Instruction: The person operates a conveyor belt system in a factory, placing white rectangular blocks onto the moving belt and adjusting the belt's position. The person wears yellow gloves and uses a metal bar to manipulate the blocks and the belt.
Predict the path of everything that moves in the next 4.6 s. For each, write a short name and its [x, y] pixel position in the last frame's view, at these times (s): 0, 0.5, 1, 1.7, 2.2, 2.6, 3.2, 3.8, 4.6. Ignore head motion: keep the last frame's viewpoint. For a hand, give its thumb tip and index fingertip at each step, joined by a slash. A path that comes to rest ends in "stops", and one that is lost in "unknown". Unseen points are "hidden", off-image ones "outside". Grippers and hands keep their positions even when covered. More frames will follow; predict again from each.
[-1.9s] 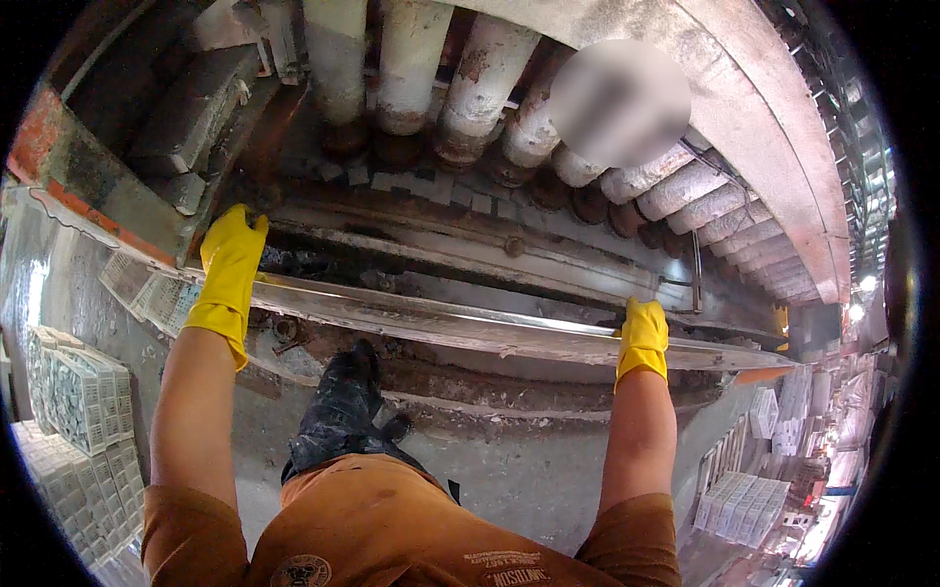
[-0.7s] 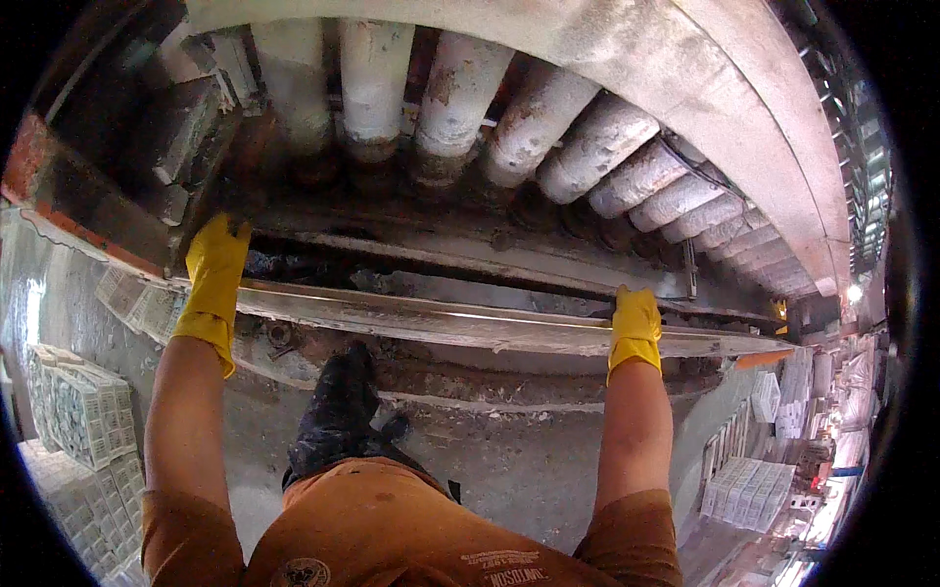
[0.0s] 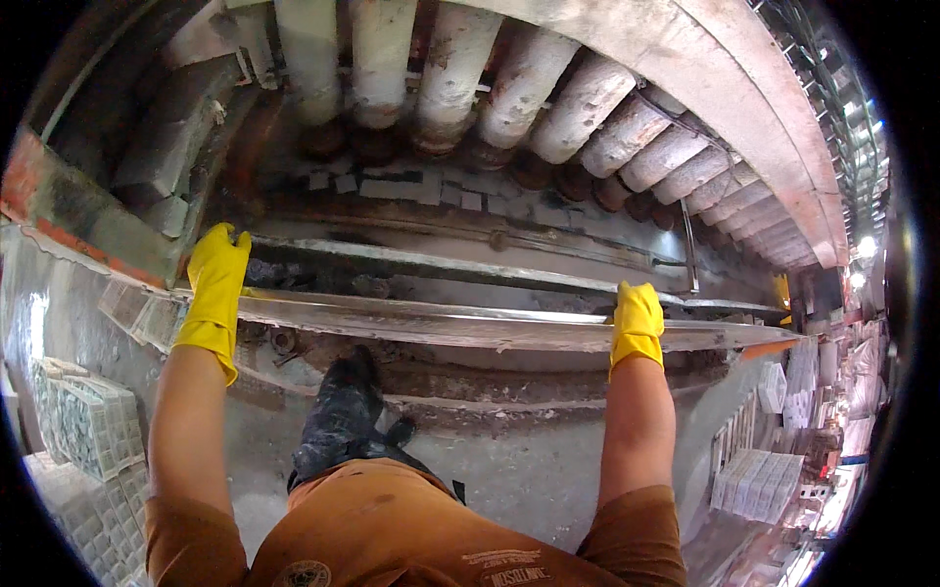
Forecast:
left hand: [243, 234]/[227, 228] [242, 243]/[224, 237] [240, 268]/[219, 259] [237, 282]/[217, 273] [237, 282]/[219, 273] [237, 263]/[218, 253] [240, 243]/[221, 236] [243, 219]/[224, 214] [254, 185]/[234, 183]
right hand: [626, 284]/[636, 295] [622, 295]/[634, 299] [620, 323]/[632, 324] [625, 329]/[634, 337] [624, 329]/[636, 336] [624, 311]/[636, 320] [627, 291]/[634, 305] [625, 273]/[636, 284] [622, 238]/[635, 252]

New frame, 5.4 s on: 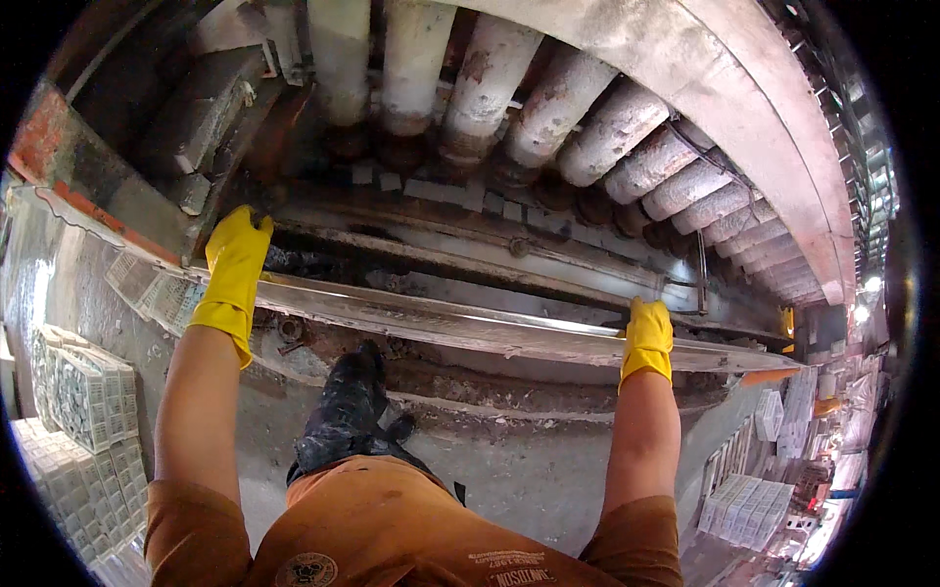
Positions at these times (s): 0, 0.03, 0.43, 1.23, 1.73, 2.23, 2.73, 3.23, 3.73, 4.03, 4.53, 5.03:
left hand: [266, 218]/[247, 212] [266, 219]/[247, 213] [263, 232]/[243, 223] [257, 262]/[237, 250] [261, 273]/[243, 261] [321, 275]/[319, 246] [396, 234]/[393, 212] [391, 254]/[398, 228] [272, 293]/[269, 266] [280, 253]/[267, 233] [298, 230]/[284, 213] [309, 255]/[308, 229]
right hand: [638, 299]/[647, 309] [638, 300]/[647, 310] [634, 312]/[645, 321] [634, 335]/[643, 345] [638, 341]/[649, 351] [638, 345]/[652, 353] [645, 338]/[656, 349] [643, 338]/[656, 349] [641, 324]/[655, 336] [645, 305]/[656, 316] [587, 278]/[607, 288] [596, 289]/[612, 301]

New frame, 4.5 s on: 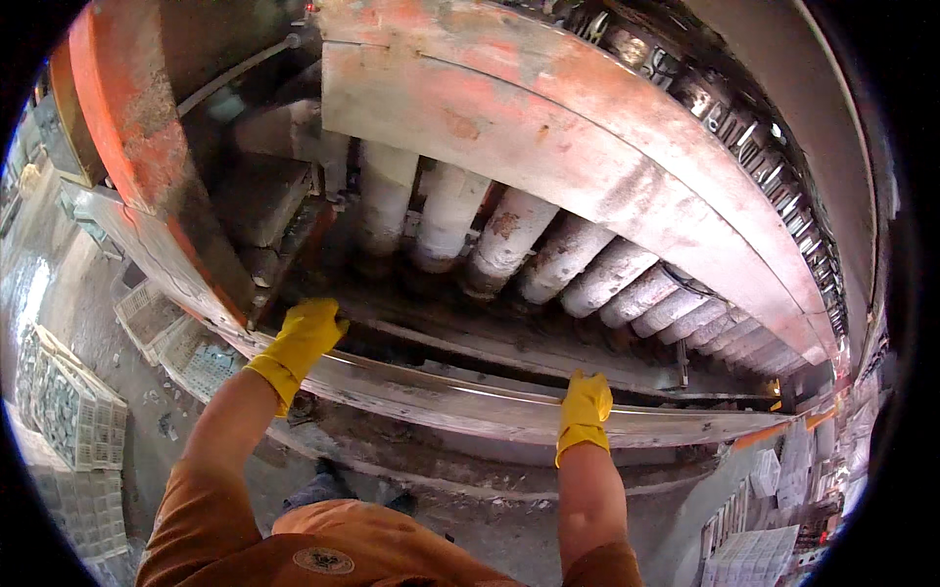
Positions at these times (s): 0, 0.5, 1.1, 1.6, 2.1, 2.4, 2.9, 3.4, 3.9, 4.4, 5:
left hand: [346, 324]/[333, 306] [358, 347]/[355, 324] [371, 341]/[373, 312] [365, 319]/[363, 291] [383, 324]/[376, 291] [381, 352]/[375, 312] [381, 376]/[375, 335] [408, 322]/[402, 290] [407, 337]/[404, 301] [371, 445]/[388, 404] [318, 413]/[332, 372]
right hand: [581, 371]/[597, 378] [587, 379]/[601, 388] [584, 403]/[600, 409] [580, 420]/[597, 426] [574, 441]/[592, 444] [574, 448]/[591, 452] [570, 459]/[586, 462] [568, 452]/[585, 455] [574, 438]/[594, 442] [579, 433]/[600, 438] [585, 403]/[603, 410]

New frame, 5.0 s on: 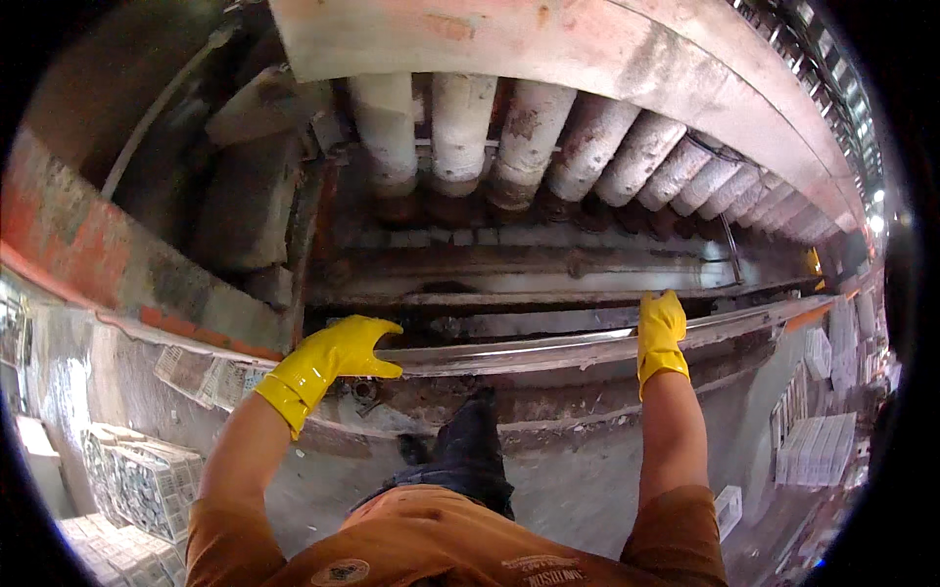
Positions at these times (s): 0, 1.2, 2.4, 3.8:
left hand: [395, 371]/[396, 326] [394, 344]/[397, 302] [402, 411]/[406, 364] [413, 447]/[415, 398]
right hand: [647, 291]/[665, 295] [644, 274]/[663, 276] [649, 321]/[667, 323] [657, 352]/[663, 356]

